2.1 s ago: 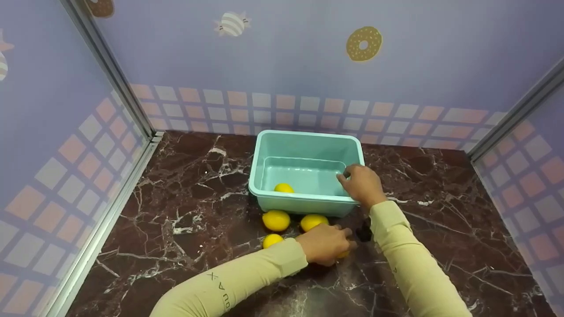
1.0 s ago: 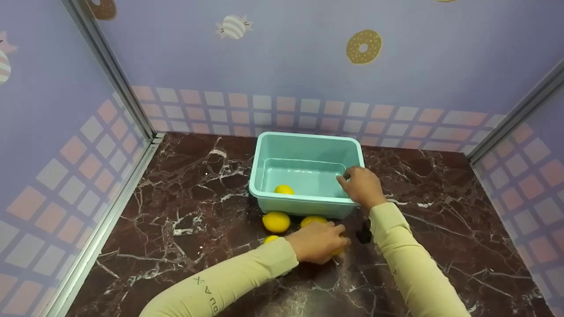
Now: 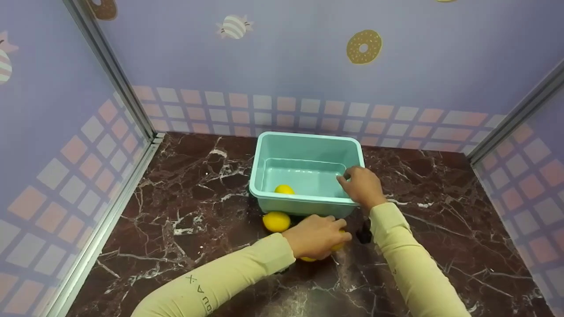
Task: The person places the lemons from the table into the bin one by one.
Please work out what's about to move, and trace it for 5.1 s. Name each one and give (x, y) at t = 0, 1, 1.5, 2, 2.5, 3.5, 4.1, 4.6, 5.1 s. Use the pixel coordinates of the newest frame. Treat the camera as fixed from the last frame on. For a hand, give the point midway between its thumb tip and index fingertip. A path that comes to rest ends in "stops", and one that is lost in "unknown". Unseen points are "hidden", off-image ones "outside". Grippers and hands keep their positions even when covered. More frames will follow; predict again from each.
yellow lemon: (335, 240) (336, 232) (337, 227) (339, 222) (338, 216) (336, 207) (334, 201) (331, 196) (329, 192)
left hand: (337, 241) (341, 235) (339, 230) (342, 223) (341, 218) (338, 208) (336, 201) (336, 197) (331, 192)

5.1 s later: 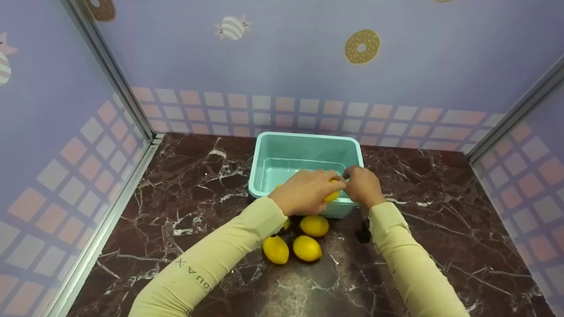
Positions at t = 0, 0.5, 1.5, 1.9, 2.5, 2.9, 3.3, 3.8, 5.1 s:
yellow lemon: (328, 191) (325, 188) (319, 181) (318, 178) (313, 174) (312, 173) (319, 196) stops
left hand: (330, 192) (330, 188) (324, 180) (322, 178) (318, 174) (316, 172) (315, 169) (314, 172) (309, 184)

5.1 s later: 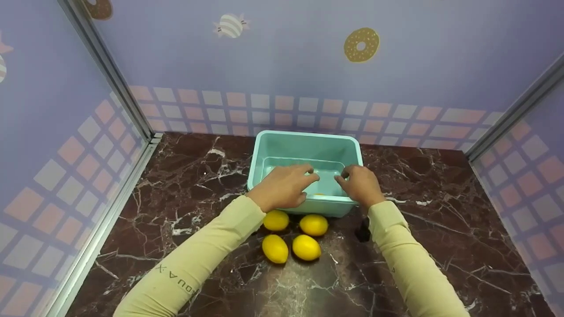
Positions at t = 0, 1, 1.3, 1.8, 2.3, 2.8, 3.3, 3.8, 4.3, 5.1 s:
left hand: (308, 183) (300, 194) (294, 195) (290, 202) (289, 208) (285, 212) (286, 217) (285, 222) (283, 226) (282, 233)

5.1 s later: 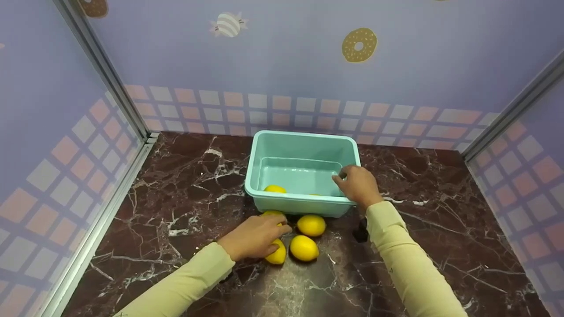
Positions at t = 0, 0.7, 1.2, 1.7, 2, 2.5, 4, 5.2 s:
left hand: (280, 234) (279, 242) (278, 245) (278, 248) (278, 249) (276, 250) stops

